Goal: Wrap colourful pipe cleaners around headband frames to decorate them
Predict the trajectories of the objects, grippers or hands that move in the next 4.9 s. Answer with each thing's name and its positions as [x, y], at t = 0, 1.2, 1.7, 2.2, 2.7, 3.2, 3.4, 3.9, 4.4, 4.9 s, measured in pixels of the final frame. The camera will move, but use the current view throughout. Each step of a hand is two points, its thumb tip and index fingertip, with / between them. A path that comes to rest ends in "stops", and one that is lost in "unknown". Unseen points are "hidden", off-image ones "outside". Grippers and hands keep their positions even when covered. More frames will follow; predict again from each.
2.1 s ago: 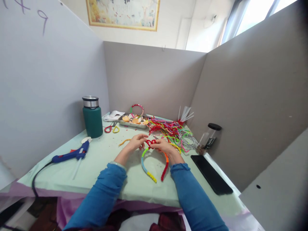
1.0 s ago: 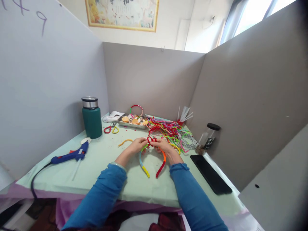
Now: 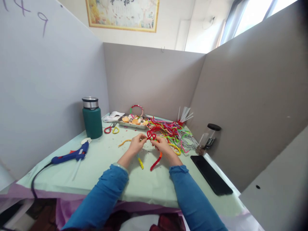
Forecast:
multicoloured pipe-cleaner headband with red loops: [151, 139] [149, 141] [150, 143] [150, 145] [150, 145] [150, 145] [151, 146] [148, 142] [148, 143] [149, 141]
left hand: [147, 139]/[146, 139] [151, 141]/[150, 143] [153, 144]/[148, 148] [154, 146]/[147, 149] [153, 144]/[146, 148] [153, 145]/[145, 148] [154, 147]/[145, 149] [149, 137]/[148, 143] [148, 139]/[146, 142] [149, 142]/[147, 142]

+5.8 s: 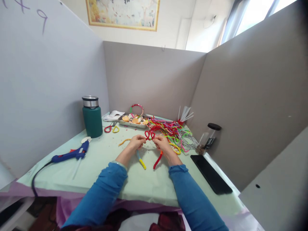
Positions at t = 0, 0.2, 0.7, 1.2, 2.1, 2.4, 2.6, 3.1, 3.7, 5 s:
multicoloured pipe-cleaner headband with red loops: [150, 139] [150, 139] [151, 139] [151, 140] [150, 140] [150, 141] [150, 141] [152, 144] [154, 145] [148, 136]
left hand: [148, 141]/[146, 140] [148, 140]/[146, 140] [149, 140]/[145, 140] [149, 142]/[147, 141] [152, 140]/[149, 143] [151, 139]/[150, 142] [150, 138]/[149, 140] [153, 143]/[150, 147] [156, 146]/[154, 148] [148, 135]/[147, 139]

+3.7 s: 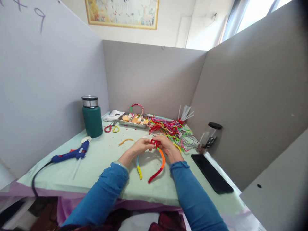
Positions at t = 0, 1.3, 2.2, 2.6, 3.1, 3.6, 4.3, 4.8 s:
multicoloured pipe-cleaner headband with red loops: [154, 144] [149, 135] [146, 129] [149, 135] stops
left hand: [156, 146]/[154, 148] [148, 134]/[148, 139] [144, 132]/[141, 136] [149, 138]/[145, 141] [149, 135]/[146, 140] [150, 136]/[145, 141] [149, 136]/[147, 137] [148, 135]/[146, 134]
right hand: [152, 139]/[155, 141] [153, 136]/[152, 142] [157, 133]/[155, 134] [154, 135]/[151, 137] [152, 135]/[150, 133] [152, 136]/[152, 137] [151, 137]/[152, 137] [151, 140]/[151, 141]

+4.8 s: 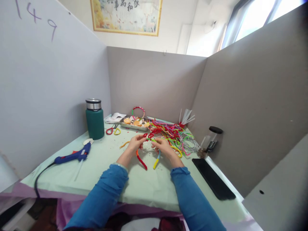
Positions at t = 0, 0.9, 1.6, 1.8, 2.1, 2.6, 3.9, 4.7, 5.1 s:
left hand: [149, 138]/[147, 137] [148, 140]/[150, 138] [148, 139]/[146, 143] [149, 138]/[144, 145] [150, 138]/[146, 144] [145, 134]/[143, 140] [148, 136]/[148, 134] [152, 142]/[146, 145] [151, 140]/[147, 144]
right hand: [152, 143]/[152, 144] [147, 143]/[147, 137] [154, 137]/[152, 135] [153, 138]/[151, 138] [153, 138]/[153, 139] [158, 135]/[156, 136] [155, 135]/[154, 135] [155, 137]/[154, 140] [154, 138]/[153, 139]

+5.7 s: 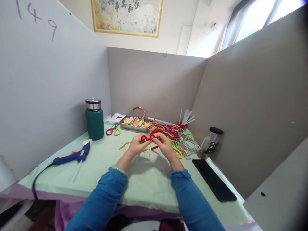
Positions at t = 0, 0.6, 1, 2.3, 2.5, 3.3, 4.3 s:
right hand: [154, 138]/[153, 139] [154, 138]/[153, 142] [153, 139]/[151, 139] [151, 139]/[152, 142] [152, 139]/[154, 142] [152, 140]/[151, 140] [148, 145]/[146, 144]

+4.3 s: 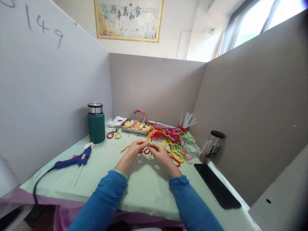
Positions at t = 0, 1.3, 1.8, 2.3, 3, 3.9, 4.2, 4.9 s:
multicoloured pipe-cleaner headband with red loops: [149, 145] [152, 142] [154, 141] [150, 145] [152, 131] [152, 131] [153, 138] [150, 139]
left hand: [149, 143]/[148, 145] [151, 145]/[150, 146] [150, 141]/[150, 143] [145, 137]/[147, 141] [143, 136]/[145, 137] [143, 140]/[143, 136] [144, 139]/[143, 137] [146, 141]/[147, 137]
right hand: [149, 149]/[147, 148] [153, 144]/[152, 144] [155, 144]/[154, 143] [155, 148]/[152, 148] [158, 140]/[156, 142] [160, 140]/[158, 140] [163, 141]/[159, 137] [157, 142]/[155, 138]

